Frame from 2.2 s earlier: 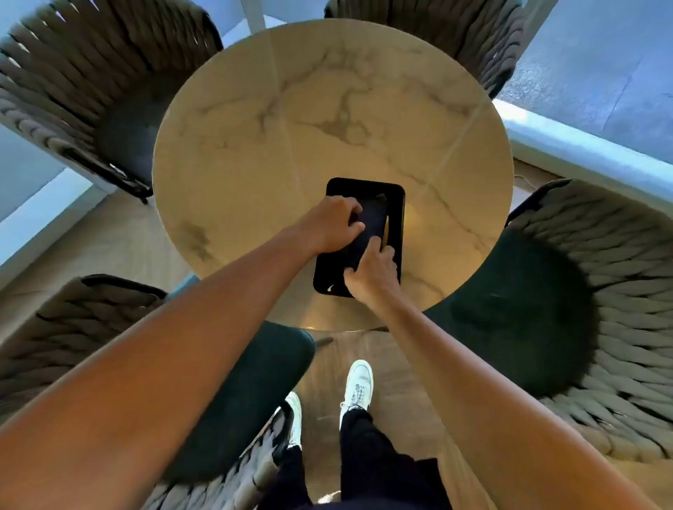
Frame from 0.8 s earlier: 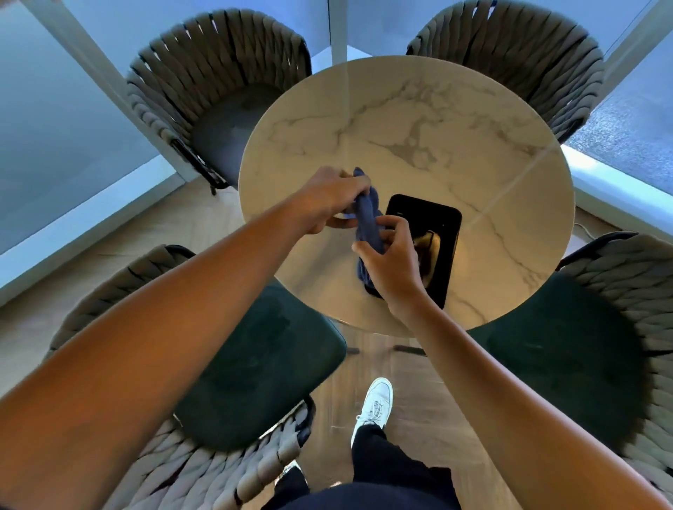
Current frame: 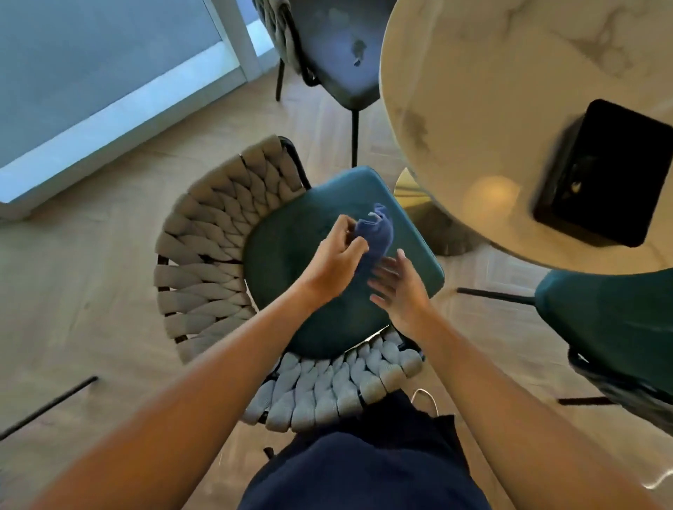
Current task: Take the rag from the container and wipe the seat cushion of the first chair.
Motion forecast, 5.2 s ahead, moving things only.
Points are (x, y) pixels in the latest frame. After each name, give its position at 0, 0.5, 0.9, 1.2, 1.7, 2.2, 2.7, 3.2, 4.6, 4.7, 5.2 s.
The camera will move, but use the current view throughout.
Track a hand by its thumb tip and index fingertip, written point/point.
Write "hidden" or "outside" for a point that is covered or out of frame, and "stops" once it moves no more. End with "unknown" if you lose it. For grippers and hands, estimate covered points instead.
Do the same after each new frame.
blue cloth rag: (373, 236) (374, 272) (365, 262) (371, 265) (336, 283) (313, 300) (336, 263) (307, 302) (340, 273) (355, 261) (352, 248)
left hand: (361, 241)/(362, 240) (355, 283)/(356, 278) (316, 286)/(310, 274) (283, 284)/(277, 273) (281, 274)/(273, 256) (280, 276)/(273, 258) (277, 272)/(270, 256) (268, 273)/(263, 259) (305, 264)/(296, 243) (308, 263)/(298, 242) (316, 265)/(306, 243)
right hand: (396, 253)/(372, 263) (377, 255)/(368, 266) (354, 272)/(366, 247) (351, 270)/(355, 250) (316, 303)/(312, 281) (316, 309)/(316, 287) (331, 258)/(338, 238) (301, 314)/(290, 301) (353, 275)/(343, 263) (370, 252)/(361, 239) (349, 256)/(355, 234)

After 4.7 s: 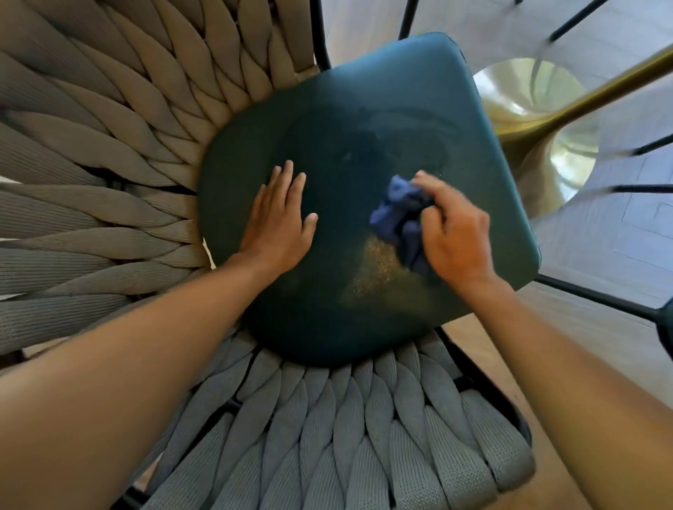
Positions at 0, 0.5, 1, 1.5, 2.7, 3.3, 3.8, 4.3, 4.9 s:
blue cloth rag: (403, 221) (393, 193) (409, 152) (331, 197) (294, 270) (306, 249) (407, 224) (436, 203) (428, 322)
left hand: (312, 211)/(297, 170) (326, 216)/(311, 173) (306, 214)/(294, 171) (272, 220)/(257, 183) (258, 236)/(231, 217) (326, 251)/(300, 232) (399, 216)/(396, 185) (447, 228)/(469, 201) (429, 291)/(450, 291)
right hand: (436, 206)/(421, 178) (386, 207)/(401, 168) (414, 145)/(425, 114) (322, 230)/(309, 208) (322, 252)/(311, 227) (475, 252)/(499, 220) (478, 253)/(501, 221) (513, 253)/(509, 226) (481, 303)/(461, 268)

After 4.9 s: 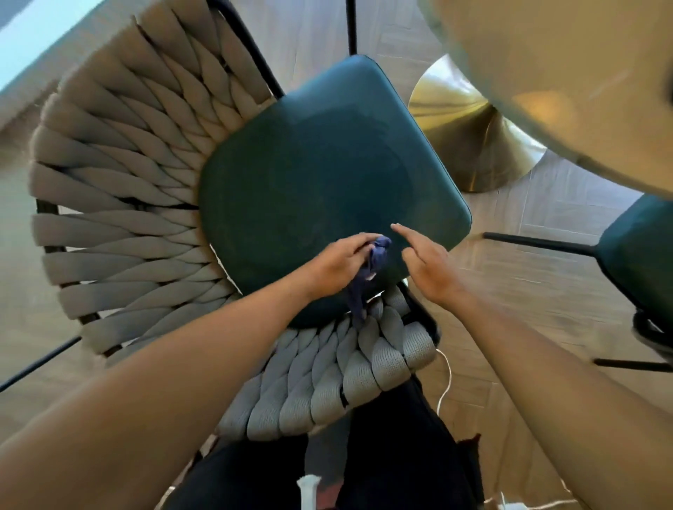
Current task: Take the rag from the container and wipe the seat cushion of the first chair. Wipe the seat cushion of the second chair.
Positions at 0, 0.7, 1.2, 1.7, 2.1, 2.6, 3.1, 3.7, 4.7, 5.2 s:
blue cloth rag: (368, 271) (139, 236) outside outside outside outside outside outside outside outside
left hand: (365, 249)/(382, 247) (112, 238)/(126, 213) outside outside outside outside outside outside outside outside
right hand: (407, 253)/(393, 230) (168, 251)/(170, 241) outside outside outside outside outside outside outside outside

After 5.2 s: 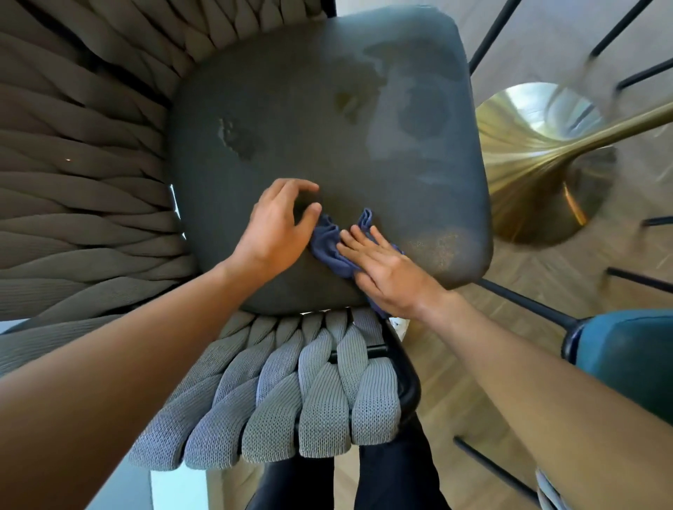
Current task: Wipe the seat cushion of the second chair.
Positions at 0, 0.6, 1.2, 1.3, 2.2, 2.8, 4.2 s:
blue cloth rag: (347, 250) (401, 151) (435, 161) (451, 119) (354, 186) (329, 213) (215, 106)
left hand: (313, 206)/(312, 191) (320, 187)/(319, 171) (326, 165)/(323, 149) (329, 156)/(326, 140) (351, 149)/(308, 131) (311, 237)/(330, 175) (235, 125)/(216, 104)
right hand: (357, 267)/(346, 242) (394, 165)/(401, 140) (468, 148)/(456, 134) (480, 104)/(481, 85) (400, 139)/(392, 110) (378, 155)/(374, 121) (331, 145)/(341, 106)

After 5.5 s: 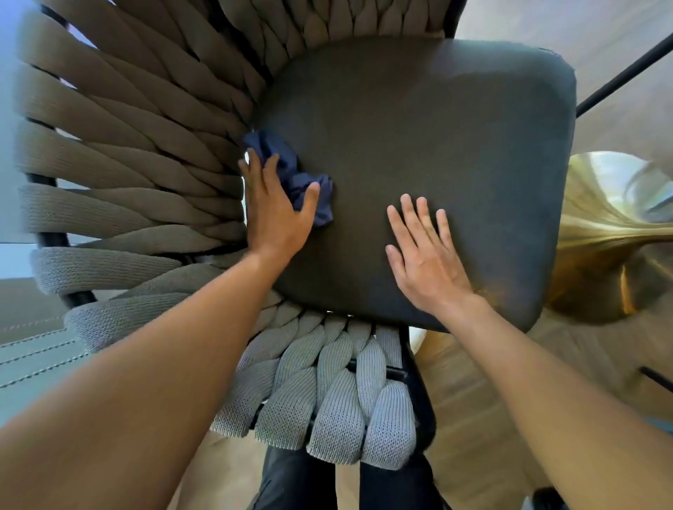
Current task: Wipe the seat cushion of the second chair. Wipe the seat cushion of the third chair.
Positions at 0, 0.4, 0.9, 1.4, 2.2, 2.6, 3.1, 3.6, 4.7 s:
blue cloth rag: (289, 179) (343, 215) (299, 211) (427, 227) (385, 289) (472, 343) outside outside outside
left hand: (310, 180)/(270, 155) (349, 226)/(339, 191) (312, 229)/(281, 203) (435, 261)/(432, 221) (357, 222)/(363, 204) (448, 246)/(439, 238) outside outside outside
right hand: (393, 245)/(398, 207) (414, 242)/(423, 205) (437, 244)/(448, 206) (485, 230)/(486, 197) (392, 290)/(379, 273) (504, 337)/(475, 306) outside outside outside

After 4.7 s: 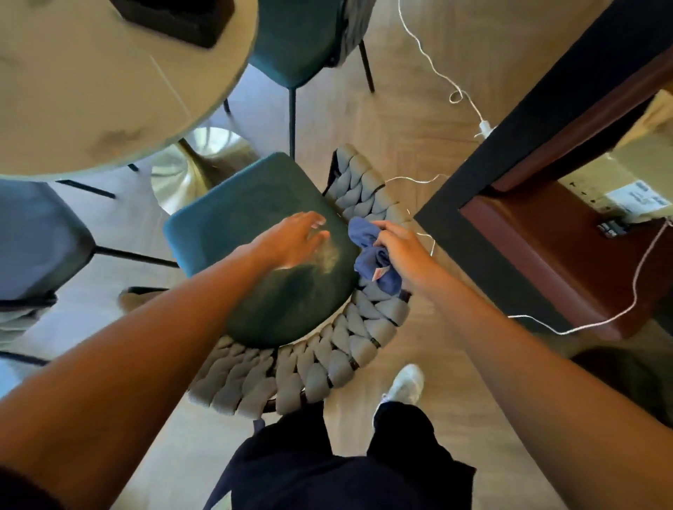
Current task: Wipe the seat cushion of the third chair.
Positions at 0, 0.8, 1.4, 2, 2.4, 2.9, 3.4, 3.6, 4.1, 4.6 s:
blue cloth rag: (373, 256) (413, 126) (361, 7) outside outside outside outside outside outside outside
left hand: (327, 235)/(324, 221) (367, 141)/(350, 139) (314, 33)/(301, 35) outside outside outside outside outside outside outside
right hand: (380, 240)/(365, 236) (411, 104)/(398, 124) (347, 3)/outside outside outside outside outside outside outside/(307, 5) outside

